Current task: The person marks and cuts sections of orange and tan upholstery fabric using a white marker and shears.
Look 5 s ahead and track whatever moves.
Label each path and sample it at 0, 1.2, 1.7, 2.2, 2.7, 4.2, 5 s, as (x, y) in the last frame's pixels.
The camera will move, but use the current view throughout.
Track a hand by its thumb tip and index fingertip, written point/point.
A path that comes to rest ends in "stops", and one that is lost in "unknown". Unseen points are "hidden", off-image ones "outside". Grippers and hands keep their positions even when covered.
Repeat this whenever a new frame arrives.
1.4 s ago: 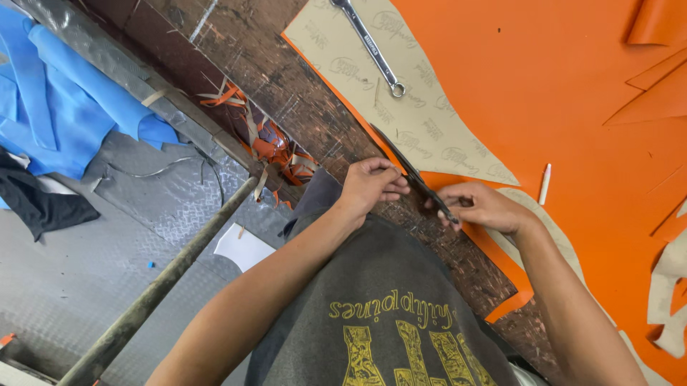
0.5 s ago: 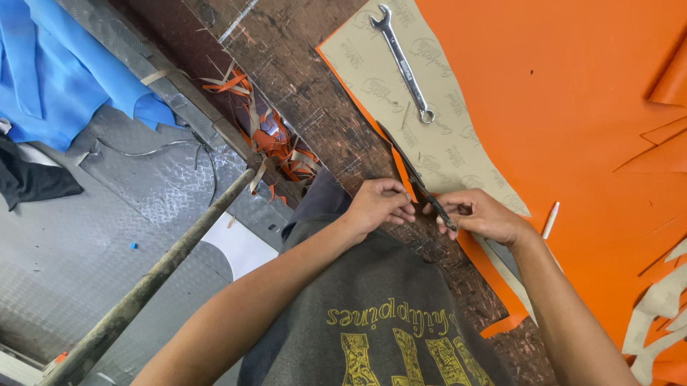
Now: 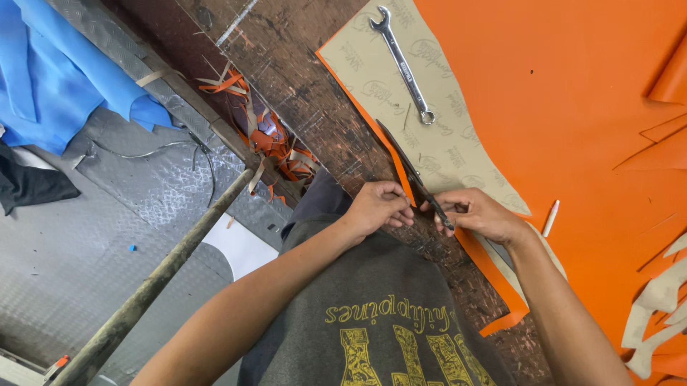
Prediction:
large dark metal shears: (418, 180) (388, 147) (373, 127) (365, 111) (387, 92) (590, 250) (636, 280)
white marker: (551, 218) (551, 218) (551, 218) (551, 218) (551, 218) (551, 218) (542, 202)
thin orange fabric strip: (397, 166) (380, 155) (377, 151) (379, 152) (380, 161) hidden hidden
left hand: (407, 201)/(408, 204) (406, 207)/(407, 210) (408, 209)/(410, 213) (408, 212)/(408, 217) (352, 208)/(350, 209) (379, 138)/(392, 109) (411, 138)/(385, 63)
right hand: (449, 221)/(424, 210) (428, 189)/(406, 185) (414, 175)/(394, 170) (406, 166)/(382, 161) (416, 161)/(399, 150) (530, 256)/(533, 251) (503, 200)/(520, 194)

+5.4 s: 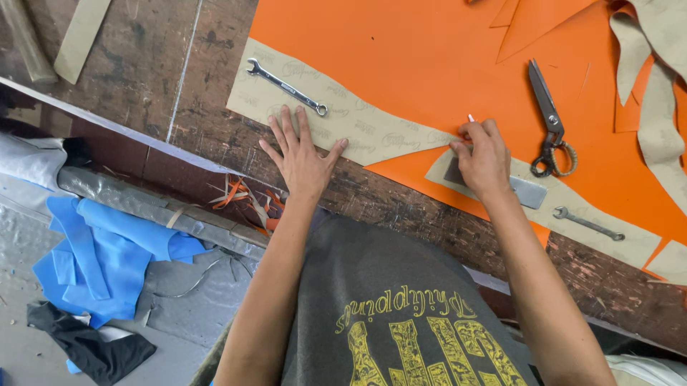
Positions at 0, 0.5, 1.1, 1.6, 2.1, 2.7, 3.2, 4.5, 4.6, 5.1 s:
large dark metal shears: (552, 122) (552, 122) (552, 122) (555, 120) (556, 119) (579, 115) (492, 200) (521, 156) (522, 156) (510, 148)
left hand: (347, 144)/(296, 110) (348, 148)/(299, 111) (349, 149)/(299, 113) (313, 156)/(287, 132) (398, 145)/(423, 131) (411, 146)/(434, 142) (408, 153)/(432, 142) (409, 156)/(431, 138) (408, 158)/(429, 139) (405, 161)/(425, 144)
right hand: (456, 143)/(463, 135) (460, 138)/(463, 128) (538, 145)/(542, 139) (559, 171)/(574, 156) (563, 165)/(574, 154) (543, 167)/(553, 158) (487, 250)/(466, 250) (544, 197)/(525, 192) (546, 197)/(526, 194) (542, 190)/(521, 185)

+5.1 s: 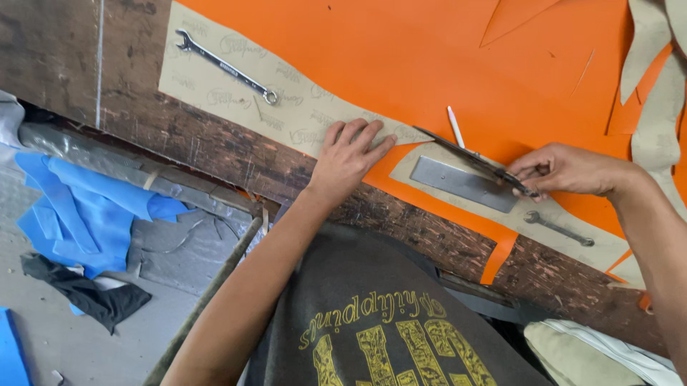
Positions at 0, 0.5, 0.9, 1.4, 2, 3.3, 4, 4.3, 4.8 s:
large dark metal shears: (478, 162) (469, 157) (459, 151) (446, 145) (428, 138) (385, 121) (363, 100) (364, 92) (349, 82)
left hand: (366, 156)/(389, 137) (350, 148)/(343, 126) (350, 150)/(329, 116) (353, 151)/(330, 115) (355, 152)/(325, 114) (362, 149)/(325, 115) (365, 148)/(333, 113) (347, 138)/(326, 110) (277, 123)/(215, 86)
right hand: (523, 192)/(502, 183) (515, 184)/(496, 178) (506, 181)/(489, 171) (496, 170)/(477, 161) (475, 160)/(459, 157) (423, 151)/(411, 148) (403, 123)/(393, 122) (404, 120)/(392, 120) (388, 110)/(377, 109)

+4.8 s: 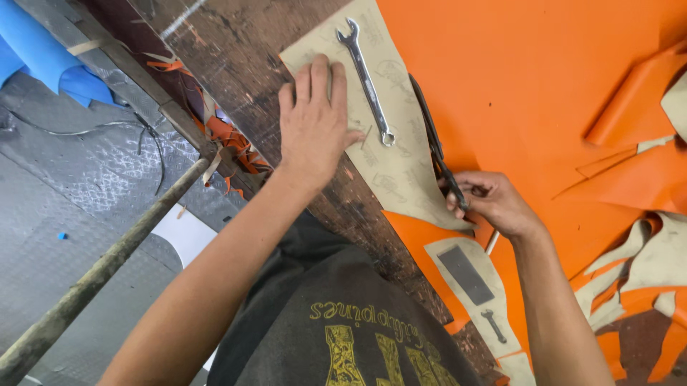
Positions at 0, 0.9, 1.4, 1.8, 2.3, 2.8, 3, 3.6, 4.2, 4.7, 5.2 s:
large dark metal shears: (438, 148) (436, 128) (425, 99) (418, 91) (530, 151) (520, 275) (529, 265) (525, 283) stops
white marker: (492, 242) (492, 242) (492, 242) (492, 242) (492, 242) (492, 242) (492, 242) (494, 236) (451, 219) (312, 118) (266, 47)
shiny silver combination wrench: (366, 83) (366, 83) (366, 83) (366, 83) (364, 91) (435, 111) (475, 118) (483, 116) stops
pointed tan pattern piece: (382, 129) (382, 129) (382, 129) (382, 129) (382, 129) (382, 129) (382, 129) (369, 140) outside outside outside
pointed orange fabric panel: hidden hidden hidden hidden hidden hidden hidden hidden (280, 38) outside outside
left hand: (361, 141)/(337, 67) (366, 145)/(345, 72) (367, 144)/(345, 71) (369, 143)/(344, 71) (349, 119)/(372, 100) (414, 107)/(422, 106) (467, 113)/(477, 119) (383, 139)/(401, 131) outside (272, 82)/(294, 26) (267, 75)/(305, 28)
right hand: (454, 196)/(442, 185) (451, 175)/(439, 166) (445, 152)/(435, 150) (440, 141)/(428, 132) (504, 200)/(496, 187) (487, 291)/(489, 288) (495, 284)/(502, 287) (471, 226)/(485, 226) (435, 212)/(452, 197) (326, 132)/(328, 110) (293, 82)/(292, 54)

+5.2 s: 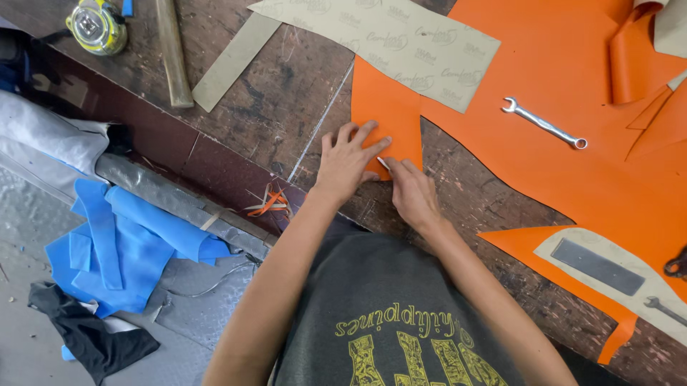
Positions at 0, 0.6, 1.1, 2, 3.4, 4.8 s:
large dark metal shears: (677, 264) (677, 264) (677, 264) (677, 264) (677, 264) outside
white marker: (384, 164) (395, 159) (457, 198) (453, 219) outside outside
pointed tan pattern piece: (392, 41) (392, 41) (392, 41) (407, 137) hidden hidden
pointed orange fabric panel: (386, 118) (386, 118) (396, 135) (372, 29) hidden hidden
left hand: (373, 181)/(388, 141) (376, 180)/(390, 139) (389, 134)/(388, 100) (390, 148)/(368, 95) (585, 308)/(605, 297) (631, 363)/(638, 350)
right hand: (395, 176)/(386, 160) (407, 171)/(401, 157) (458, 210)/(457, 190) (448, 240)/(436, 222) (672, 374)/(677, 364) (676, 292)/(684, 287)

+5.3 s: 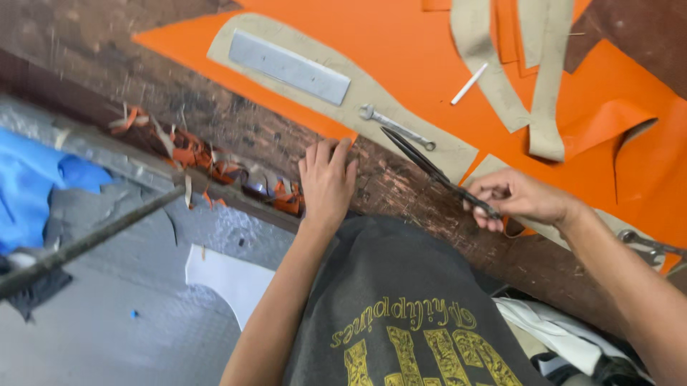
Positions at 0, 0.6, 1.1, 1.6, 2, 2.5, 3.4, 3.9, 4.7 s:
large dark metal shears: (438, 175) (418, 152) (405, 141) (383, 128) (373, 122) (359, 112) (335, 106) (327, 112) (311, 120)
left hand: (354, 162)/(348, 138) (354, 155)/(354, 145) (356, 155)/(355, 144) (357, 157)/(356, 147) (357, 157)/(356, 146) (360, 157)/(359, 146) (364, 164)/(366, 156) (373, 182)/(375, 172) (384, 201)/(387, 193)
right hand: (482, 204)/(471, 206) (459, 172)/(442, 172) (448, 161)/(431, 161) (433, 151)/(416, 151) (425, 143)/(408, 145) (412, 133)/(397, 136) (386, 125)/(371, 130) (374, 134)/(366, 139) (357, 147)/(347, 150)

